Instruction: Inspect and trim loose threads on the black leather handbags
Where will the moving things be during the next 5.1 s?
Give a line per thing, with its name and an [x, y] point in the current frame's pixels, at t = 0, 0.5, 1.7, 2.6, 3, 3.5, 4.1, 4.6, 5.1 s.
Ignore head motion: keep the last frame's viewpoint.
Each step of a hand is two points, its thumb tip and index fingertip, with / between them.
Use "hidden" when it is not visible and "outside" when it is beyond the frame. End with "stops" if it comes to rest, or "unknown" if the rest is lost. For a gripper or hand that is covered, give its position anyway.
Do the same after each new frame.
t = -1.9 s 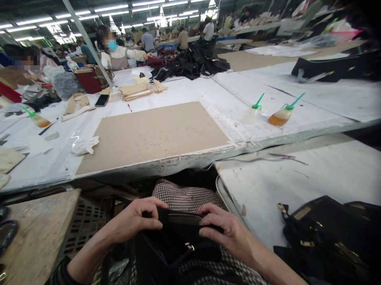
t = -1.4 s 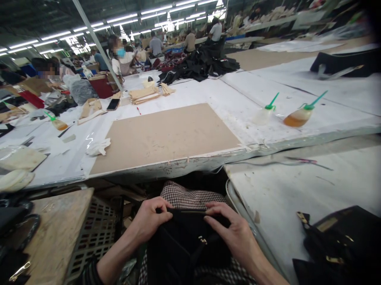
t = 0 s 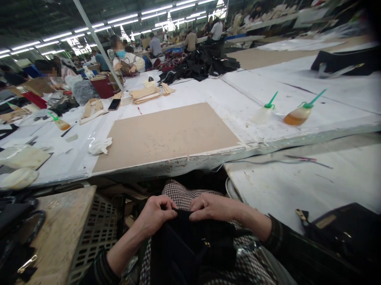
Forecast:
black leather handbag: [195, 247] [191, 248] [192, 251] [190, 251] [191, 246] [200, 250] [212, 261] [215, 263] [206, 263]
left hand: [176, 213]/[168, 217] [171, 216]/[167, 218] [167, 222]/[167, 224] [161, 231]/[163, 221] [170, 220]/[170, 222] [176, 214]/[183, 214] [180, 212]/[180, 218] [183, 212]/[181, 218] outside
right hand: [192, 219]/[205, 222] [183, 219]/[197, 220] [180, 222]/[185, 228] [170, 216]/[173, 217] [178, 214]/[182, 216] [186, 216]/[185, 218] [190, 216]/[196, 225] [184, 225]/[174, 218] [175, 220]/[173, 224]

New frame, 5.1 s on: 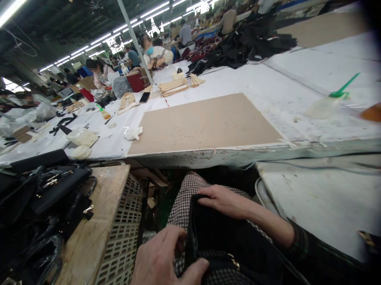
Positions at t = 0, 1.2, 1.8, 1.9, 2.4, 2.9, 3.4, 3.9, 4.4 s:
black leather handbag: [229, 241] [206, 244] [207, 239] [207, 238] [207, 240] [210, 241] [212, 239] [212, 241] [211, 243]
left hand: [197, 266]/[187, 247] [174, 232]/[178, 232] [173, 226]/[173, 224] [173, 226]/[174, 222] [173, 226]/[177, 223] [176, 226]/[179, 225] [179, 222]/[182, 224] [181, 219]/[181, 226] [181, 220]/[180, 226]
right hand: [200, 201]/[197, 205] [185, 227]/[179, 231] [187, 217]/[183, 214] [188, 217]/[183, 217] [186, 220]/[184, 219] [192, 222]/[190, 220] [193, 217]/[194, 214] [192, 213]/[193, 215] [191, 219]/[185, 220]

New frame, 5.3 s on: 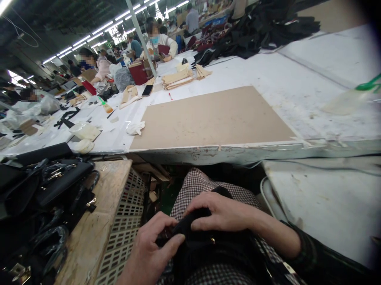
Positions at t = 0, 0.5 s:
right hand: [195, 227]/[183, 219] [186, 227]/[182, 227]

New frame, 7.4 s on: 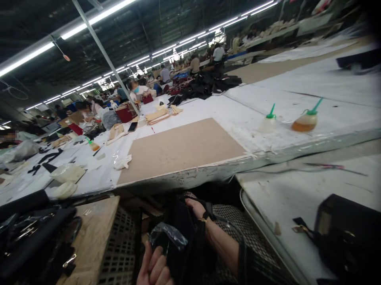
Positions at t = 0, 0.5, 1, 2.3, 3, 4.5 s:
black leather handbag: [188, 241] [204, 242] [197, 248] [193, 246] [189, 270] [184, 260]

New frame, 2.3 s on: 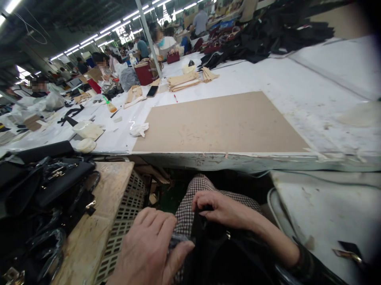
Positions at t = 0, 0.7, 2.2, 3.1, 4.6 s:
black leather handbag: [223, 253] [214, 278] [208, 262] [208, 269] [207, 257]
left hand: [189, 249]/[188, 225] [174, 261]/[174, 265] [177, 236]/[181, 230] [176, 239]/[181, 231] [181, 229]/[183, 238]
right hand: [201, 215]/[200, 218] [212, 269]/[206, 256] [212, 240]/[215, 242] [200, 251]/[178, 234] [199, 219]/[204, 222]

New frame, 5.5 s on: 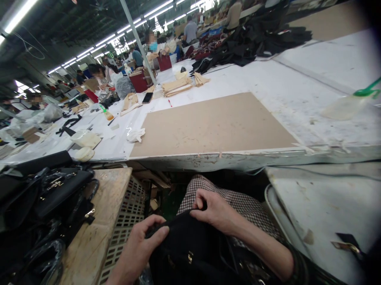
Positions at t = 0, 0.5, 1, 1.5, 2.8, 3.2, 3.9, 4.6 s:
black leather handbag: [193, 252] [196, 264] [194, 267] [200, 252] [233, 254] [234, 256] [231, 249] [230, 250]
left hand: [168, 227]/[169, 230] [180, 223]/[178, 236] [189, 234]/[189, 221] [199, 228]/[198, 216] [213, 239]/[207, 232] [215, 233]/[207, 228] [210, 210]/[203, 214] [213, 211]/[206, 215]
right hand: [195, 212]/[199, 210] [197, 219]/[191, 219] [194, 220]/[191, 219] [240, 270]/[232, 223] [265, 247]/[262, 246] [270, 251]/[263, 255] [258, 225]/[248, 221] [244, 224]/[245, 231]

